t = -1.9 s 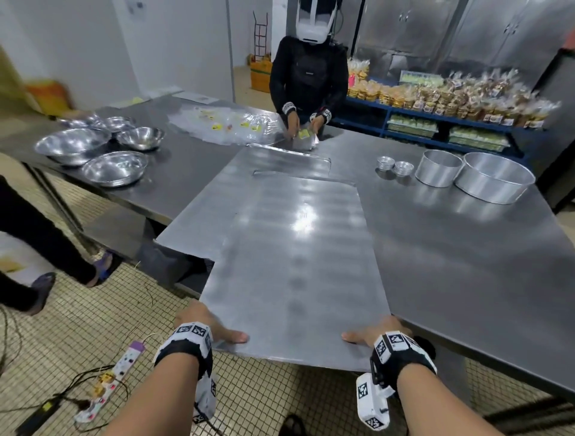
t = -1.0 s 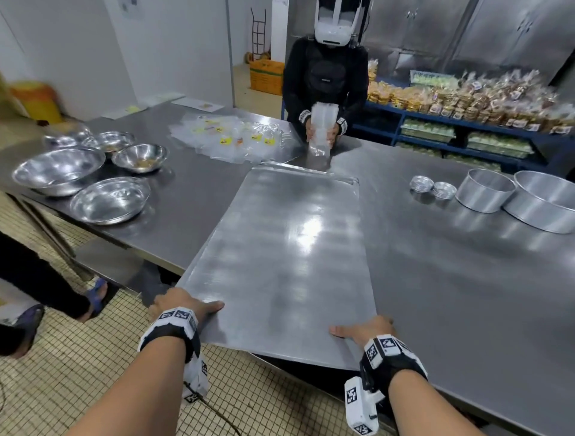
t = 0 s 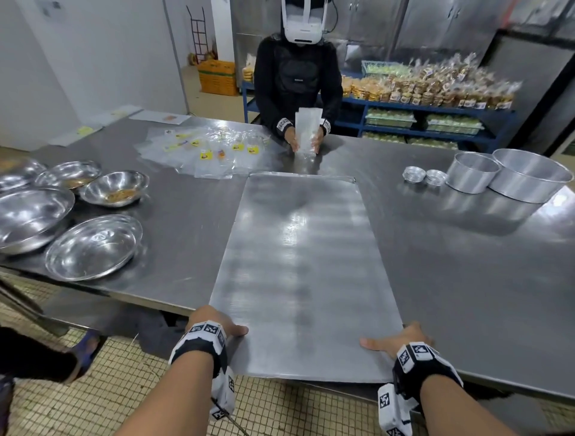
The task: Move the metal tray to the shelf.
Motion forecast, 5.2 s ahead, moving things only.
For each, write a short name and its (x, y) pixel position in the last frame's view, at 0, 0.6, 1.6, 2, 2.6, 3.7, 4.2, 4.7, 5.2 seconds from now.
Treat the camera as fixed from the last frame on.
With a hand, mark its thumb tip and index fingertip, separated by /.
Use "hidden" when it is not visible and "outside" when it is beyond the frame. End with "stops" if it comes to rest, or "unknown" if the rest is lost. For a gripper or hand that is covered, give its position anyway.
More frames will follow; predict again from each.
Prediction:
flat metal tray: (304, 261) (315, 272) (319, 292) (320, 318) (327, 344) outside outside hidden hidden
left hand: (253, 320)/(222, 328) (260, 340)/(221, 334) (256, 328)/(226, 339) (248, 348)/(217, 345) (250, 349)/(230, 352) (439, 394)/(405, 379) outside outside outside
right hand: (358, 345)/(406, 335) (372, 367)/(425, 359) (379, 383)/(394, 393) (388, 375)/(410, 391) (392, 400)/(420, 420) outside unknown

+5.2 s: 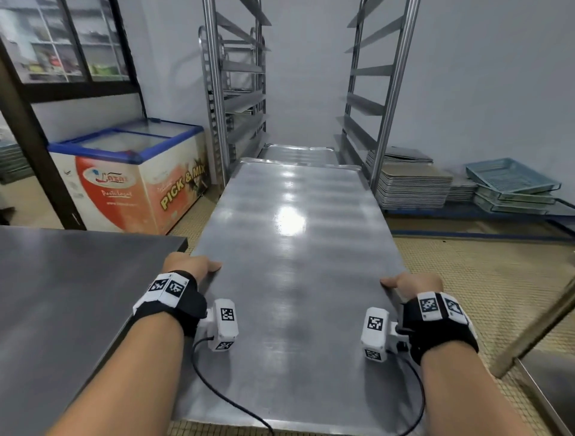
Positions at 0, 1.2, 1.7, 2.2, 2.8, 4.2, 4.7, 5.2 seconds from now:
flat metal tray: (299, 268) hidden hidden (300, 178) (297, 169) (301, 152) (302, 151) (301, 147)

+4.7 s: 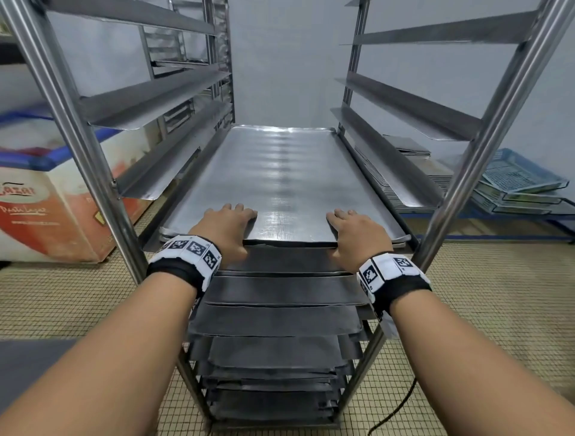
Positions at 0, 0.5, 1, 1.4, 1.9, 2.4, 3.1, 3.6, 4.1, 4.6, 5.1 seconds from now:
tall steel tray rack: (286, 184) (286, 184) (283, 143) (282, 137) (279, 123) (282, 112) (287, 102) (282, 94) (283, 88) (286, 82) (289, 79)
left hand: (239, 247)/(254, 219) (239, 201)/(228, 182) (72, 69)/(34, 73) (76, 64)/(60, 76) (122, 58)/(110, 68) (163, 58)/(152, 64) (189, 56)/(181, 62) (203, 54)/(195, 60) (216, 54)/(209, 58) (230, 54)/(224, 59) (239, 53)/(235, 58)
right hand: (333, 249)/(332, 226) (342, 219)/(357, 213) (475, 108)/(500, 115) (485, 104)/(495, 115) (440, 91)/(449, 101) (413, 84)/(418, 91) (383, 76)/(389, 81) (361, 70)/(366, 77) (350, 67)/(355, 72) (347, 65)/(351, 71) (344, 62)/(347, 67)

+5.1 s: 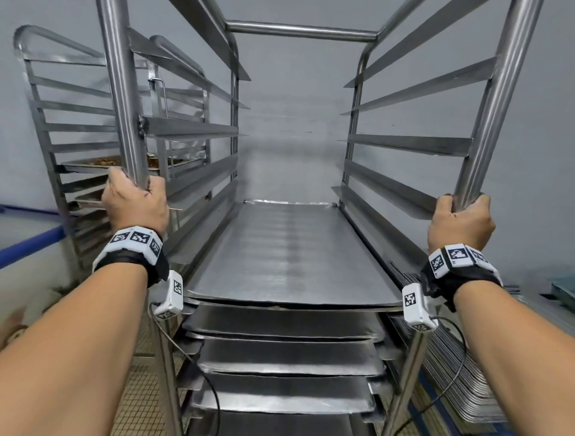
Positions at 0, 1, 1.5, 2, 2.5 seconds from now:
tall steel tray rack: (293, 218) (300, 179) (308, 171) stops
left hand: (145, 175)/(134, 186) (220, 156)/(214, 160) (241, 152)/(236, 157) (247, 152)/(242, 156) (250, 151)/(244, 157)
right hand: (457, 196)/(463, 206) (393, 169)/(397, 177) (384, 164)/(388, 169) (380, 161)/(383, 165) (377, 160)/(382, 166)

